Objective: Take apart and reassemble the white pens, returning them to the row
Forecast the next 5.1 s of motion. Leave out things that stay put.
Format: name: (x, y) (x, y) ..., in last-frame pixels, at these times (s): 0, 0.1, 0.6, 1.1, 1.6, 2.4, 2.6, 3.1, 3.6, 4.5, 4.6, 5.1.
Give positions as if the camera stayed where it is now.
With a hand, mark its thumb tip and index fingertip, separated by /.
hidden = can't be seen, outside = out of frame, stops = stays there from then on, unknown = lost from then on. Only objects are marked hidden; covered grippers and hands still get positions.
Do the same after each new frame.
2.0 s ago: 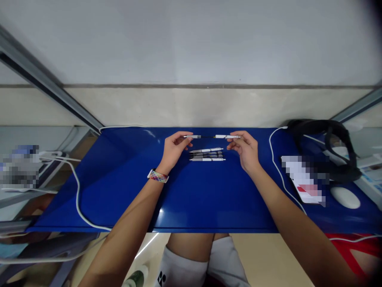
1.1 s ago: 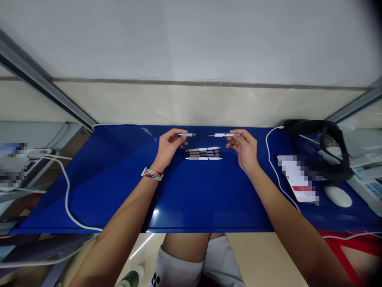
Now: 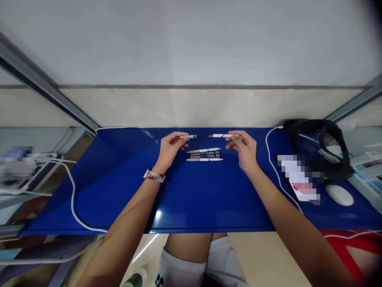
white pen with gray grip: (209, 136) (209, 136) (209, 138) (202, 144) (203, 145) (198, 145) (195, 147) (200, 146) (204, 143) (204, 141) stops
left hand: (189, 138)/(188, 136) (189, 138)/(188, 136) (191, 137)/(191, 141) (191, 135)/(184, 157) (189, 134)/(184, 154) (187, 133)/(181, 152) (188, 135)/(176, 152) (193, 140)/(184, 155) (193, 140)/(193, 141) (193, 142)/(185, 123) (189, 139)/(187, 126) (192, 144)/(185, 123)
right hand: (231, 135)/(229, 134) (231, 135)/(229, 134) (227, 137)/(225, 136) (219, 146)/(217, 143) (215, 147)/(213, 142) (214, 149)/(209, 145) (214, 154)/(205, 152) (212, 148)/(209, 144) (215, 145)/(213, 142) (216, 144)/(214, 140) (216, 144)/(214, 141) (218, 142)/(217, 139)

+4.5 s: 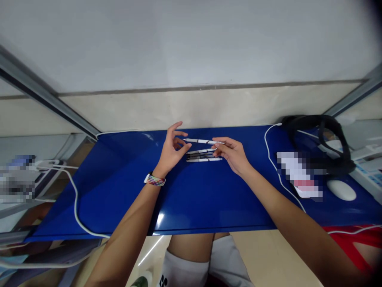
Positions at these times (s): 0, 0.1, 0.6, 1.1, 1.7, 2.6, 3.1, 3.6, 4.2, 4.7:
left hand: (192, 143)/(184, 125) (188, 140)/(185, 128) (191, 145)/(183, 125) (189, 142)/(190, 135) (194, 145)/(193, 139) stops
right hand: (215, 144)/(213, 140) (214, 144)/(213, 141) (217, 142)/(215, 139) (217, 142)/(216, 139) (217, 142)/(215, 140) (226, 137)/(222, 134) stops

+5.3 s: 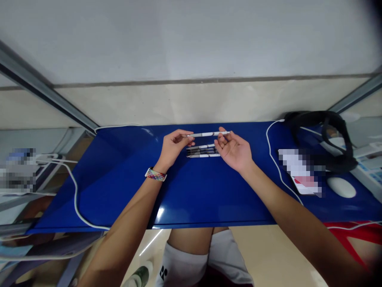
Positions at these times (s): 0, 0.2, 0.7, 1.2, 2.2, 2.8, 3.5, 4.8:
white pen with gray grip: (208, 134) (208, 134) (209, 134) (210, 135) (211, 134) (206, 134) (206, 143) (203, 145)
left hand: (195, 137)/(193, 134) (195, 137)/(193, 135) (195, 138)/(194, 135) (197, 139)/(195, 136) (199, 139)/(196, 137) (194, 137)/(192, 135) (193, 145)/(196, 146) (191, 137)/(196, 139)
right hand: (228, 132)/(223, 127) (228, 132)/(223, 128) (228, 131)/(223, 129) (232, 131)/(225, 128) (230, 129)/(224, 129) (221, 133)/(222, 129) (221, 143)/(210, 142) (217, 136)/(212, 134)

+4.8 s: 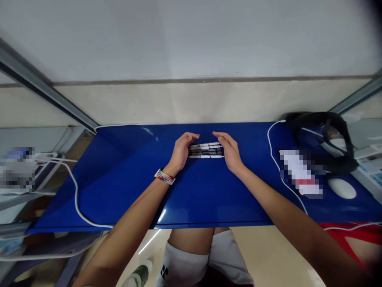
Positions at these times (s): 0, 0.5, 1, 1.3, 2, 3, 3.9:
white pen with gray grip: (206, 156) (206, 156) (205, 158) (206, 160) (205, 161) (207, 140) (209, 137)
left hand: (192, 137)/(197, 139) (188, 136)/(193, 140) (189, 137)/(192, 141) (189, 137)/(192, 141) (190, 137)/(193, 140) (195, 137)/(192, 151) (192, 135)/(194, 140)
right hand: (218, 137)/(213, 134) (211, 149)/(208, 154) (209, 159)/(209, 163) (208, 161)/(208, 162) (208, 163)/(208, 165) (216, 142)/(216, 138) (221, 137)/(220, 134)

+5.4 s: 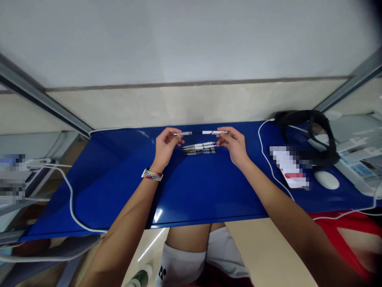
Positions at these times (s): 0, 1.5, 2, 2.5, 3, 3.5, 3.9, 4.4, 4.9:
white pen with gray grip: (201, 132) (204, 132) (201, 137) (197, 140) (200, 137) stops
left hand: (182, 136)/(181, 133) (180, 132)/(180, 133) (187, 135)/(185, 140) (182, 132)/(179, 153) (188, 139)/(187, 135) (189, 141)/(185, 130) (192, 143)/(189, 134) (191, 139)/(190, 138) (192, 138)/(188, 137)
right hand: (220, 133)/(219, 130) (225, 131)/(224, 128) (215, 138)/(212, 135) (213, 140)/(209, 138) (214, 138)/(212, 135) (213, 138)/(212, 136) (213, 138)/(212, 136) (213, 139)/(212, 136) (219, 134)/(214, 134)

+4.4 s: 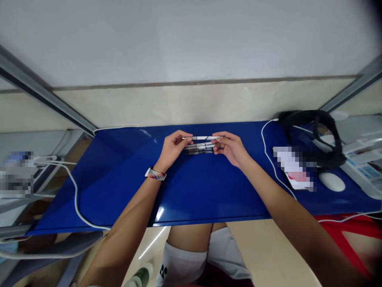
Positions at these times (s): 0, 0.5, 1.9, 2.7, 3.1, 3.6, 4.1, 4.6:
right hand: (215, 139)/(214, 135) (222, 134)/(216, 133) (221, 134)/(219, 131) (222, 135)/(219, 129) stops

